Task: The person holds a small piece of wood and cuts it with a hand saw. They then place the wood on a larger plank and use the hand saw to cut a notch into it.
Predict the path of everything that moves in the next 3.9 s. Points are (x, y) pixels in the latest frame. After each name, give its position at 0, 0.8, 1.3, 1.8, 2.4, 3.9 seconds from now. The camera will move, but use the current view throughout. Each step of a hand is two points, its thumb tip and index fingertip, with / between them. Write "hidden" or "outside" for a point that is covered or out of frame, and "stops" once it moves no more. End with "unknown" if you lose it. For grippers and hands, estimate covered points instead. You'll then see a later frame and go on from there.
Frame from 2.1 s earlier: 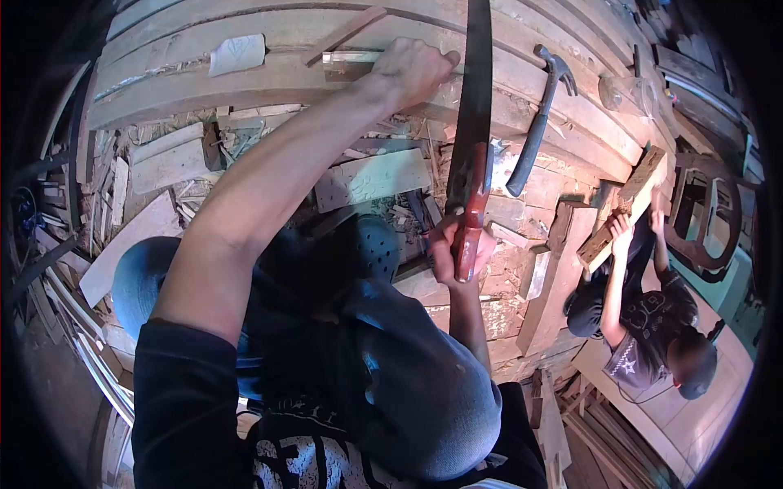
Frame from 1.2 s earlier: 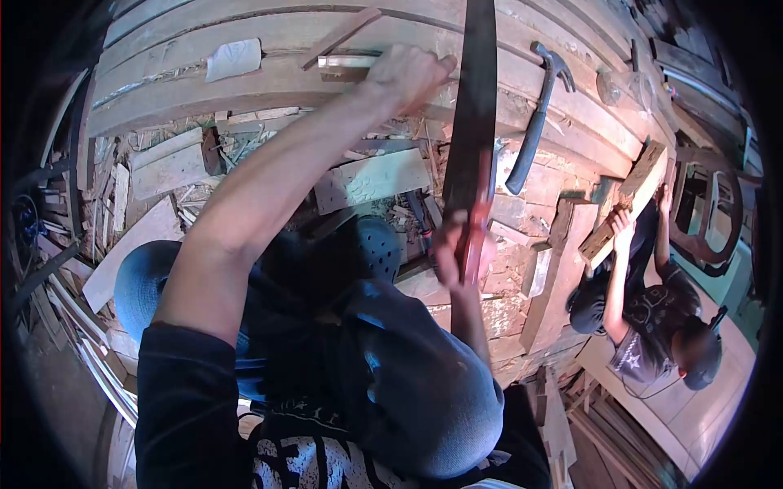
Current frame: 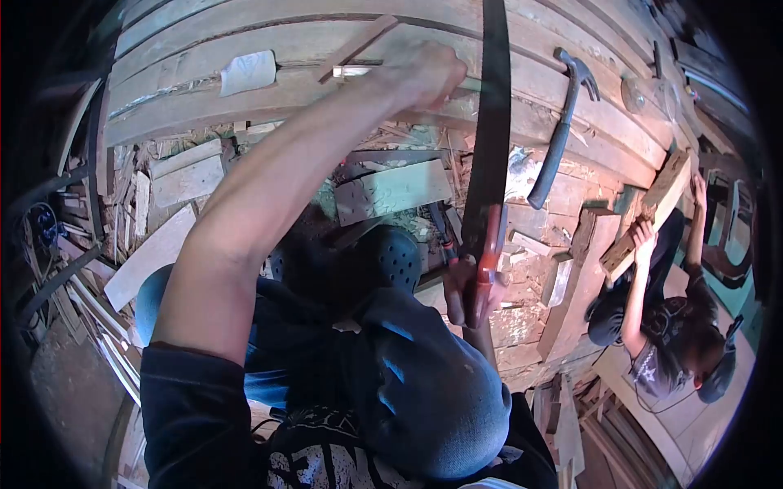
hand saw with red-brown handle: (489, 165) (496, 186) (498, 179) (513, 214) (518, 220) (508, 201)
left hand: (444, 93)/(435, 81) (444, 90)/(438, 76) (441, 81)/(436, 69) (440, 86)/(438, 76) (441, 85)/(442, 85) (447, 71)/(431, 69)
right hand: (451, 277)/(458, 285) (469, 293)/(481, 307) (462, 289)/(476, 300) (503, 349)/(510, 345) (509, 353)/(515, 371) (480, 320)/(497, 331)

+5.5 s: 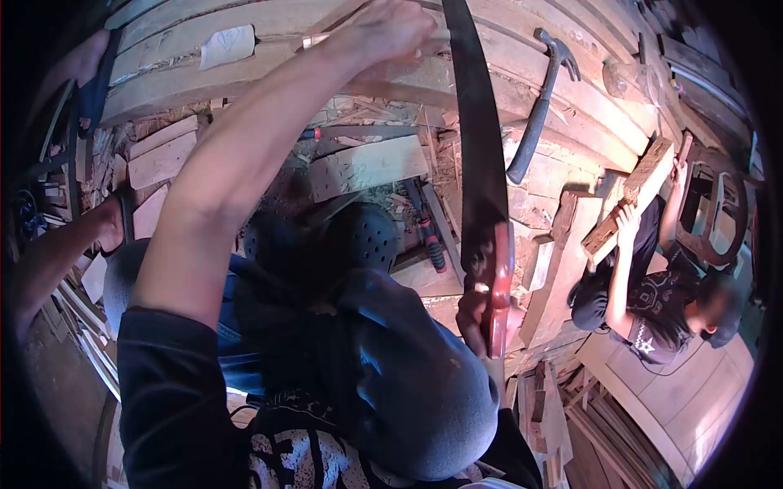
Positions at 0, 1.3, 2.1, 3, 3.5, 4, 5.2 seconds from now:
hand saw with red-brown handle: (485, 171) (479, 125) (439, 158) (431, 155) (435, 163) (433, 168) (450, 130)
small flat piece of light wood: (367, 40) (361, 46) (363, 63) (363, 59) (362, 62) (363, 59) (370, 54)
left hand: (423, 45)/(411, 38) (412, 60)/(412, 47) (404, 97)/(415, 46) (409, 95)/(412, 34) (407, 95)/(412, 35) (406, 97)/(413, 36) (406, 86)/(414, 23)
right hand: (475, 325)/(489, 319) (453, 235)/(470, 246) (427, 274)/(424, 277) (398, 279)/(410, 285) (410, 272)/(412, 275) (416, 269)/(413, 281) (421, 244)/(428, 247)

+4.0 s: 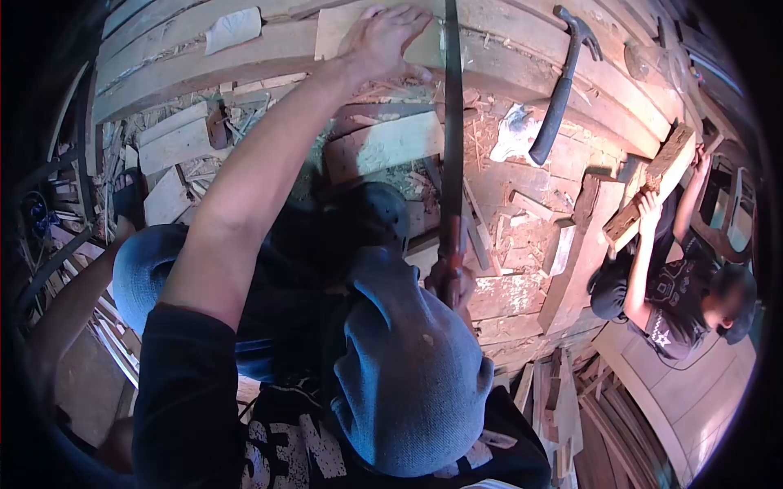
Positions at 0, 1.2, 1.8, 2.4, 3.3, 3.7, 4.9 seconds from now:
hand saw with red-brown handle: (454, 147) (471, 107) (490, 109) (431, 91) (429, 97) (452, 94) (479, 104)
small flat piece of light wood: (377, 35) (384, 29) (384, 20) (348, 35) (345, 35) (344, 34) (368, 46)
left hand: (424, 73)/(428, 10) (424, 61)/outside (428, 59)/outside (401, 56)/outside (390, 58)/outside (347, 27)/(300, 4) (315, 54)/(302, 44)
right hand: (436, 252)/(434, 264) (443, 225)/(450, 229) (438, 251)/(453, 257) (409, 215)/(422, 219) (413, 215)/(421, 218) (424, 234)/(434, 235) (426, 248)/(443, 251)

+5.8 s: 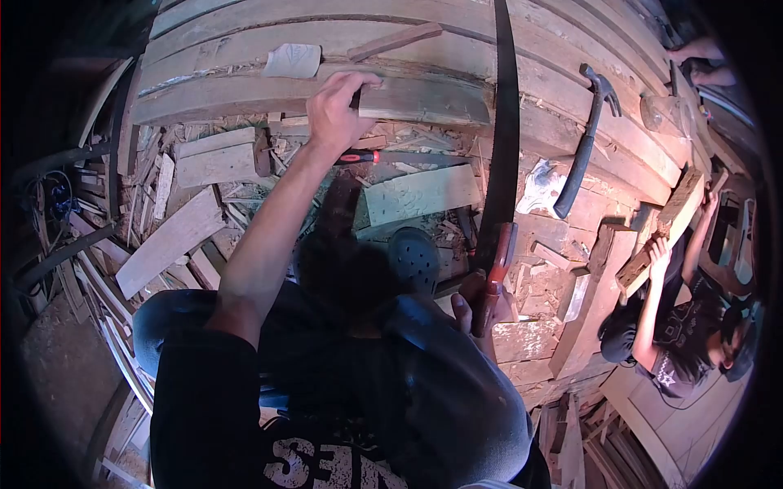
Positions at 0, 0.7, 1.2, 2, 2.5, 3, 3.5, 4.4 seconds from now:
hand saw with red-brown handle: (504, 165) (504, 169) (492, 164) (504, 153) (496, 147) (491, 137) (490, 139) (495, 142)
small flat piece of light wood: (422, 100) (427, 85) (421, 79) (419, 73) (416, 70) (419, 73) (415, 75) (421, 70)
left hand: (375, 99)/(374, 82) (411, 88)/(406, 63) (442, 93)/(435, 73) stops
right hand: (459, 298)/(474, 301) (462, 298)/(479, 300) (459, 279)/(476, 284) (482, 268)/(498, 277) (464, 276)/(485, 284) (458, 279)/(479, 291) (448, 282)/(474, 296) (465, 281)/(486, 297)

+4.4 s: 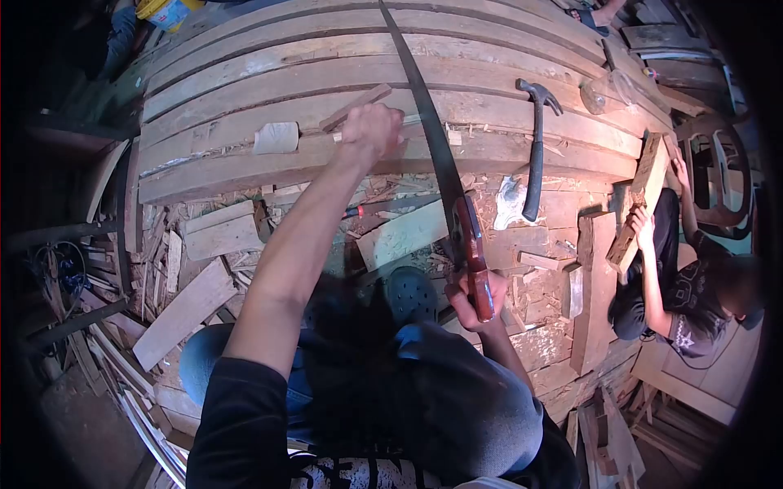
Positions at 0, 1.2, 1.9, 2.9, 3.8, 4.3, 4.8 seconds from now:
hand saw with red-brown handle: (445, 171) (458, 187) (443, 154) (498, 189) (491, 178) (492, 196) (492, 189)
small flat piece of light wood: (379, 128) (377, 124) (377, 128) (430, 148) (427, 134) (424, 128) (425, 139)
left hand: (399, 140)/(391, 126) (398, 131)/(393, 123) (402, 137)/(390, 125) (451, 156)/(445, 150) (441, 131)/(439, 133) (444, 136)/(438, 126) (442, 142)/(439, 133)
right hand: (450, 290)/(470, 298) (475, 319)/(496, 318) (448, 273)/(468, 279) (493, 300)/(513, 308) (486, 276)/(500, 289) (487, 297)/(503, 282) (483, 277)/(493, 264)

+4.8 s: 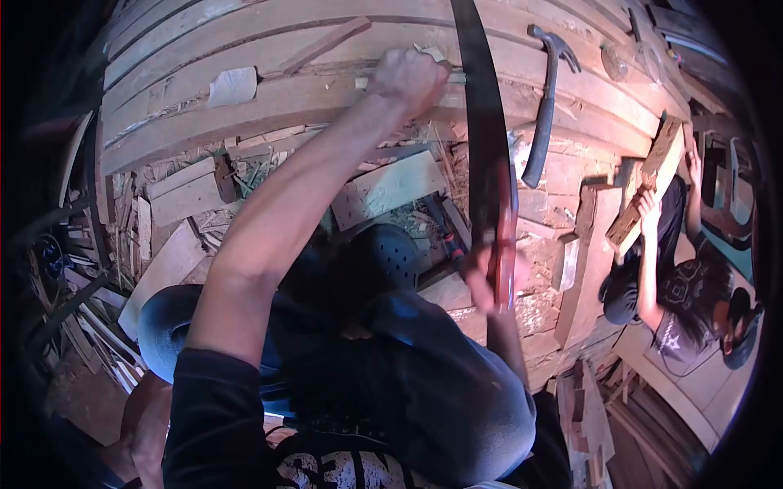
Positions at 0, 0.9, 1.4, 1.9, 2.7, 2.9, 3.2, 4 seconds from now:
hand saw with red-brown handle: (489, 153) (486, 125) (486, 104) (489, 52) (484, 54) (477, 49) (473, 48) (455, 53)
small flat piece of light wood: (410, 82) (407, 52) (407, 50) outside (412, 2) stops
left hand: (430, 86)/(427, 75) (427, 66)/(423, 45) (424, 67)/(418, 52) (433, 4)/outside (416, 12)/outside (416, 12)/outside (420, 13)/outside (416, 12)/outside
right hand: (469, 260)/(482, 248) (467, 223)/(488, 234) (466, 215)/(490, 227) (478, 141)/(499, 156) (472, 142)/(496, 150) (467, 142)/(489, 150) (462, 147)/(481, 156) (431, 146)/(450, 153)

